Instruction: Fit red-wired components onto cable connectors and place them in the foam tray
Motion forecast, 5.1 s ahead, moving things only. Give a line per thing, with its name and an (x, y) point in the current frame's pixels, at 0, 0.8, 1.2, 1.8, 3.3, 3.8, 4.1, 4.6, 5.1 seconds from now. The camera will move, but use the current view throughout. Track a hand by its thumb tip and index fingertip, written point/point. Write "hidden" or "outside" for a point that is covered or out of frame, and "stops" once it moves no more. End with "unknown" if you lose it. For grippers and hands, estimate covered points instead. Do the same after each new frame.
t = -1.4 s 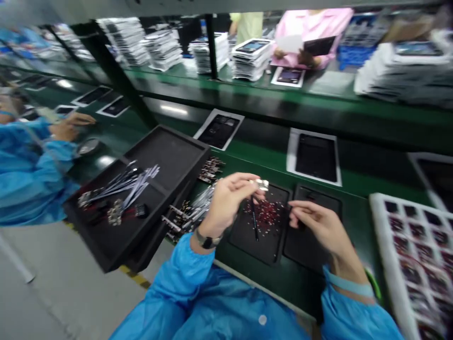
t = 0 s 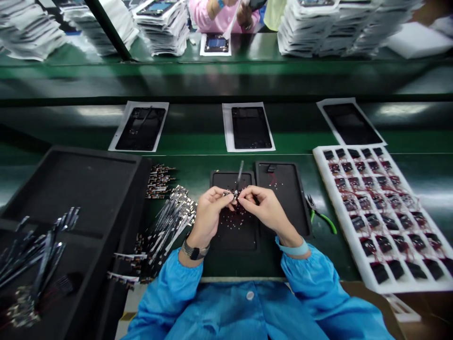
flat ribbon cable with connector board: (239, 179) (241, 185) (242, 184) (245, 186) (209, 181) (216, 181) (217, 182) (211, 188) (210, 188)
left hand: (235, 195)/(230, 195) (237, 197)/(231, 197) (238, 199)/(233, 199) (240, 201)/(235, 202) (195, 186)/(194, 187) (206, 185)/(205, 185) (206, 185)/(205, 184) (215, 192)/(209, 180) (216, 193)/(212, 184)
right hand: (239, 199)/(240, 202) (239, 200)/(241, 203) (239, 202)/(241, 206) (240, 205)/(241, 207) (234, 223)/(236, 226) (233, 204)/(236, 204) (231, 216)/(233, 212) (233, 215)/(231, 215) (235, 213)/(234, 214)

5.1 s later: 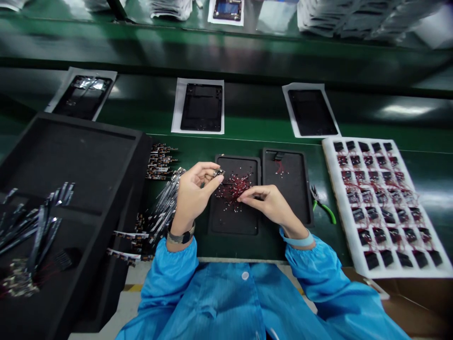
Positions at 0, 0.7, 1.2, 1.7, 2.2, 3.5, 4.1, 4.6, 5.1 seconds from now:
flat ribbon cable with connector board: (218, 172) (241, 184) (241, 183) (238, 183) (240, 185) hidden (146, 99) stops
left hand: (223, 177)/(219, 168) (238, 197)/(244, 195) (238, 197)/(244, 197) (238, 199)/(244, 199) (242, 204)/(245, 203) unknown
right hand: (241, 199)/(239, 200) (242, 204)/(242, 207) (242, 203)/(243, 207) (241, 205)/(242, 206) (242, 209)/(243, 212) (281, 163)/(283, 152) (282, 162)/(283, 160) (282, 183)/(284, 184) (264, 189)/(264, 190)

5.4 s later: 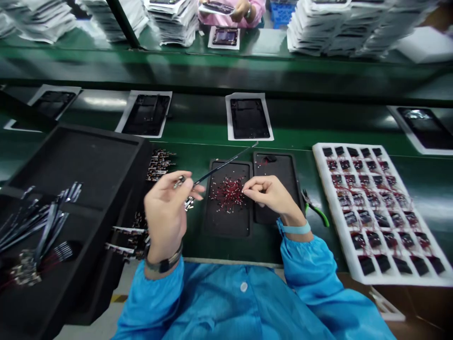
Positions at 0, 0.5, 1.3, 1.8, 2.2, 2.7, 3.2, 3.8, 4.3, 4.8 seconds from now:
flat ribbon cable with connector board: (212, 171) (242, 168) (241, 173) (241, 175) (242, 173) (204, 144) (205, 152) (221, 179) (231, 183) (231, 183)
left hand: (196, 179)/(191, 174) (234, 182)/(230, 180) (237, 185)/(230, 185) (238, 188)/(231, 188) (239, 188)/(232, 189) (192, 170)/(189, 169) (195, 169)/(193, 167) (216, 182)/(218, 176) (228, 196)/(235, 195) (229, 199)/(236, 199)
right hand: (243, 192)/(243, 195) (238, 190)/(239, 191) (237, 190)/(238, 193) (236, 193)/(237, 197) (236, 194)/(238, 197) (236, 210)/(230, 209) (233, 208)/(232, 212) (237, 191)/(234, 190) (234, 200)/(234, 203) (233, 203)/(234, 207)

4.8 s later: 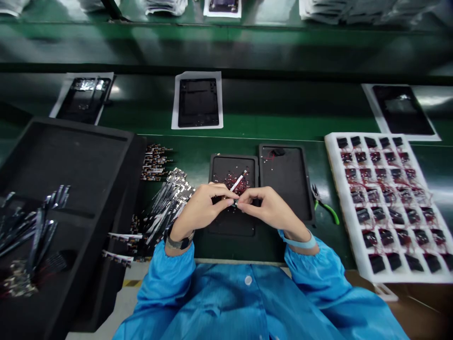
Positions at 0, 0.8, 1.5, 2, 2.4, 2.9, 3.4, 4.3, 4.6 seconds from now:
flat ribbon cable with connector board: (236, 184) (236, 184) (221, 91) (183, 93) (129, 95) stops
flat ribbon cable with connector board: hidden hidden hidden hidden hidden hidden (155, 198) (234, 159) (237, 159)
left hand: (233, 200)/(241, 200) (236, 201)/(241, 200) (217, 101)/(220, 82) unknown
right hand: (238, 205)/(239, 208) (240, 205)/(241, 208) (286, 161)/(287, 156) (284, 159)/(289, 151) (275, 152)/(279, 148) (280, 166)/(282, 165) (255, 185)/(249, 181) (239, 192)/(241, 195) (239, 194)/(241, 196)

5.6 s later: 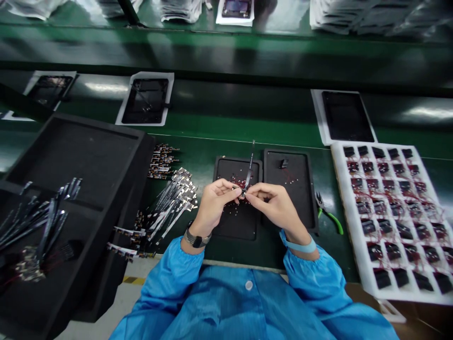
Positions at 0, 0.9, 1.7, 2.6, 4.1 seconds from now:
flat ribbon cable with connector board: (249, 174) (252, 182) (216, 154) (220, 180) (240, 190)
left hand: (243, 190)/(238, 190) (246, 195)/(238, 195) (216, 184)/(211, 184) (204, 181)/(199, 178) (236, 204)/(239, 202)
right hand: (245, 195)/(246, 198) (245, 202)/(247, 204) (253, 201)/(246, 195) (246, 191)/(244, 193) (240, 208)/(241, 212)

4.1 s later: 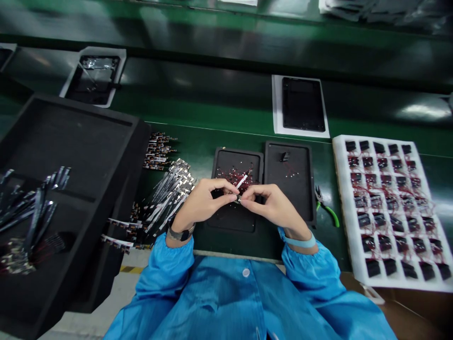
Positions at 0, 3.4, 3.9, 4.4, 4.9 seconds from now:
left hand: (237, 197)/(240, 195) (206, 187)/(207, 183) unknown
right hand: (241, 201)/(242, 205) (335, 191)/(323, 184) (279, 160)/(284, 154) (294, 164)/(293, 154) (280, 174)/(280, 173)

